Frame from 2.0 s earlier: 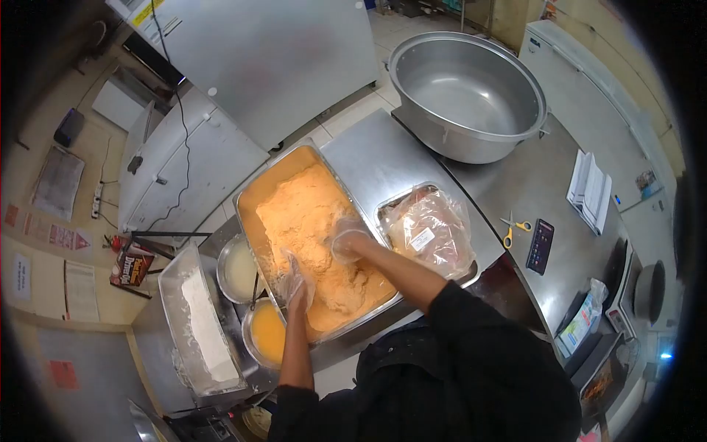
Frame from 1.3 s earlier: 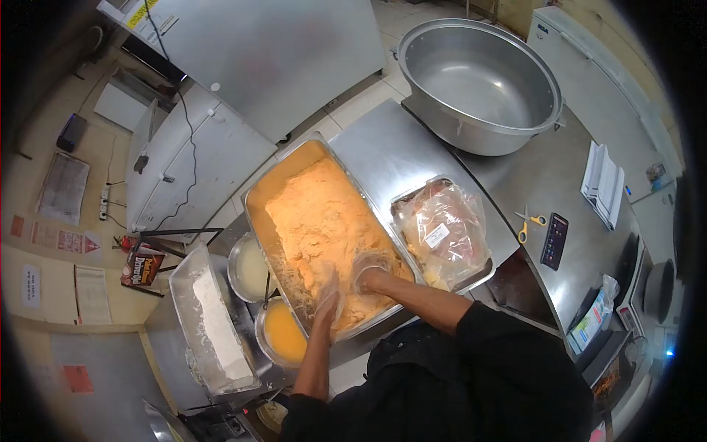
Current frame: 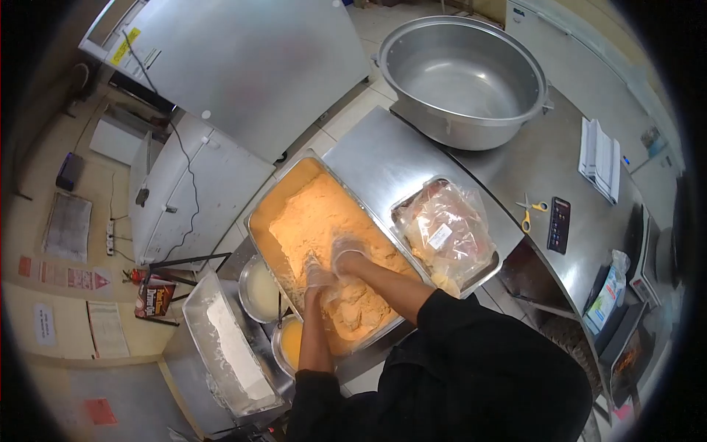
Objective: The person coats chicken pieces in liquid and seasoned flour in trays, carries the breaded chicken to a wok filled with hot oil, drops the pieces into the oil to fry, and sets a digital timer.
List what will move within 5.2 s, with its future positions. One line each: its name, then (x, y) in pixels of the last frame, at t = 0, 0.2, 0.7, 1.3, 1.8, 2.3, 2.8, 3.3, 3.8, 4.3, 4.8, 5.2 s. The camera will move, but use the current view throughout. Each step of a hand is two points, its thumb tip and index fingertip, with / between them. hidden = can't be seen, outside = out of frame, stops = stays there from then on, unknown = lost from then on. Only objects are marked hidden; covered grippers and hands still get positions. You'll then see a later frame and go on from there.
left hand: (329, 264)/(315, 255) (336, 279)/(328, 272) (340, 294)/(334, 297) (338, 280)/(335, 282) (331, 286)/(334, 291) (328, 291)/(333, 295) (338, 292)/(343, 294) (340, 288)/(341, 289) (349, 297)/(344, 294) (344, 294)/(344, 292) (346, 311)/(351, 311) (364, 312)/(361, 313)
right hand: (342, 264)/(343, 251) (345, 261)/(347, 255) (362, 275)/(368, 263) (346, 259)/(345, 243) (352, 258)/(351, 250) (346, 255)/(351, 249) (338, 252)/(347, 244) (356, 278)/(367, 268) (376, 292)/(379, 284) (366, 285)/(357, 273) (373, 284)/(375, 283) (362, 303)/(363, 298)

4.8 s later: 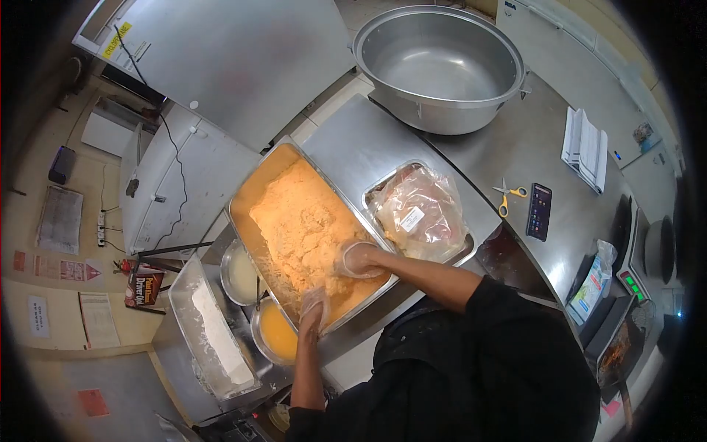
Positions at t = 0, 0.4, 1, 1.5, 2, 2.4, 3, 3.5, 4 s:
left hand: (319, 292)/(324, 292) (339, 294)/(337, 296) (319, 305)/(322, 298) (304, 292)/(301, 277) (293, 273)/(295, 271) (293, 243)/(295, 244) (301, 230)/(303, 231) (278, 262)/(286, 269) (328, 286)/(326, 280)
right hand: (348, 266)/(350, 265) (339, 287)/(340, 282) (340, 286)/(341, 282) (335, 251)/(337, 247) (320, 246)/(324, 243) (315, 227)/(320, 230) (313, 236)/(323, 234) (319, 229)/(322, 240) (334, 277)/(338, 269)

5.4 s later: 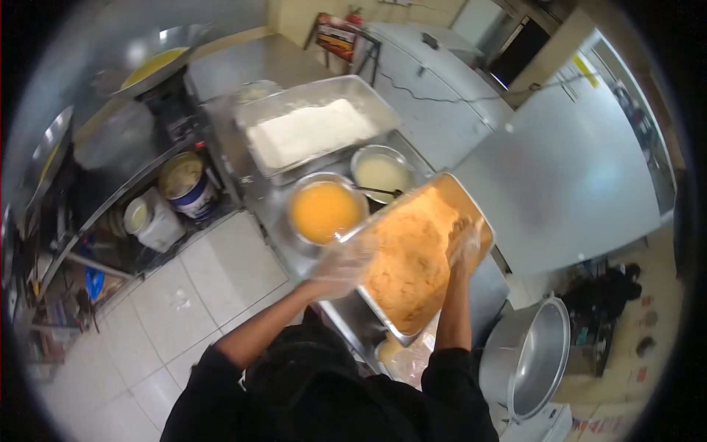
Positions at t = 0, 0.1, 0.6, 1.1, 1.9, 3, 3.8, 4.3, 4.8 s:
metal tray of orange seasoned flour: (411, 256) (411, 255) (426, 250) (400, 259) (164, 364) (58, 392) hidden hidden hidden
left hand: (360, 267)/(366, 256) (337, 266)/(343, 256) (353, 292)/(358, 297) (318, 317)/(328, 315) (131, 430)/(136, 425) unknown
right hand: (476, 221)/(469, 215) (485, 207)/(480, 200) (446, 186)/(454, 190) (408, 189)/(420, 193) (159, 301)/(173, 293) unknown

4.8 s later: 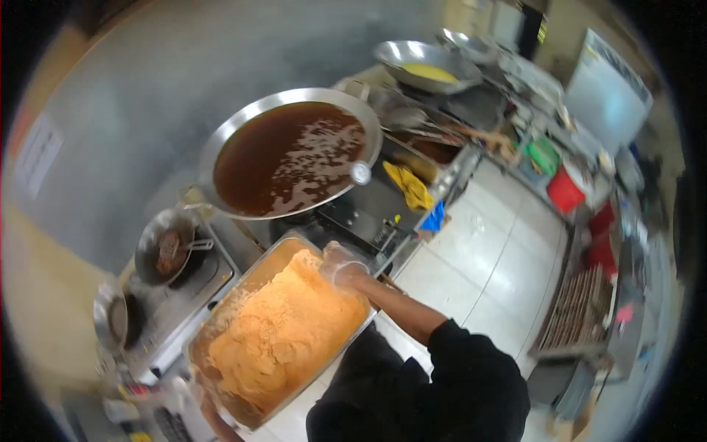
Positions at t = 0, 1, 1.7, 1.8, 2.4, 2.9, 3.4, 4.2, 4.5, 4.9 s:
breaded chicken piece: hidden hidden hidden hidden (268, 344) (275, 320) (252, 326) (269, 197) (286, 167) (284, 181)
breaded chicken piece: hidden hidden hidden hidden hidden hidden hidden (225, 229) (261, 174) (258, 195)
left hand: (195, 369)/(202, 366) (231, 370)/(222, 361) (244, 367)/(237, 365) (252, 367)/(240, 364) (251, 355)/(246, 353) (248, 353)/(241, 350) (249, 330)/(237, 319) (228, 231)/(224, 208) (259, 184)/(257, 163) (246, 181)/(238, 167)
right hand: (330, 280)/(335, 269) (341, 262)/(347, 248) (293, 321)/(273, 307) (282, 338)/(255, 332) (277, 340)/(274, 332) (286, 313)/(277, 305) (266, 323)/(265, 314) (281, 182)/(281, 170) (298, 160)/(296, 152) (288, 161)/(286, 154)

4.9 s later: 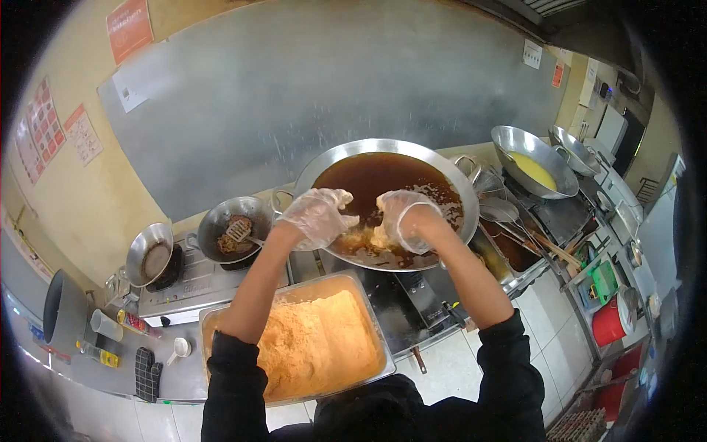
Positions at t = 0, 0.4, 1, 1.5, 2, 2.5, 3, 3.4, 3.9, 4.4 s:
breaded chicken piece: hidden hidden hidden hidden hidden (258, 322) (256, 303) (293, 201) (334, 177) (302, 183)
breaded chicken piece: hidden hidden hidden hidden hidden (269, 320) (293, 308) (329, 225) (353, 184) (335, 182)
left hand: (346, 223)/(344, 204) (243, 299)/(245, 280) (244, 351)/(232, 336) (242, 337)/(235, 328) (242, 342)/(233, 330) (256, 337)/(249, 313) (248, 313)/(244, 283) (281, 210)/(289, 175) (325, 174)/(330, 160) (298, 162)/(297, 145)
right hand: (392, 222)/(392, 213) (309, 318)/(313, 302) (283, 342)/(280, 325) (288, 333)/(288, 328) (298, 330)/(298, 320) (265, 319)/(265, 296) (293, 304)/(291, 290) (340, 195)/(348, 187) (360, 171)/(358, 160) (326, 152)/(334, 140)

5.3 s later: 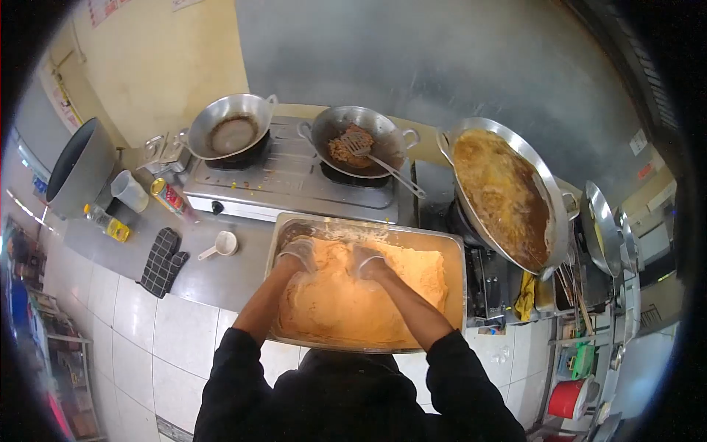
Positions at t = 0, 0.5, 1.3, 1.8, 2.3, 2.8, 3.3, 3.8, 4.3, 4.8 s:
breaded chicken piece: hidden hidden (366, 260) (423, 266) (555, 215) (549, 222) hidden hidden hidden hidden
breaded chicken piece: hidden hidden (381, 269) (448, 274) (562, 229) (545, 233) hidden hidden hidden hidden
left hand: (312, 261)/(312, 249) (320, 262)/(319, 247) (361, 262)/(364, 250) (417, 281)/(438, 251) (564, 213)/(575, 193) (555, 213)/(564, 214) (557, 200)/(556, 170) (313, 308)/(298, 281) (346, 298)/(353, 291) (331, 305)/(323, 296)
right hand: (354, 262)/(356, 255) (387, 269)/(389, 259) (389, 272)/(391, 261) (444, 277)/(444, 265) (574, 230)/(575, 222) (550, 232)/(552, 230) (577, 222)/(578, 217) (395, 306)/(404, 284) (370, 292)/(375, 283) (393, 277)/(396, 264)

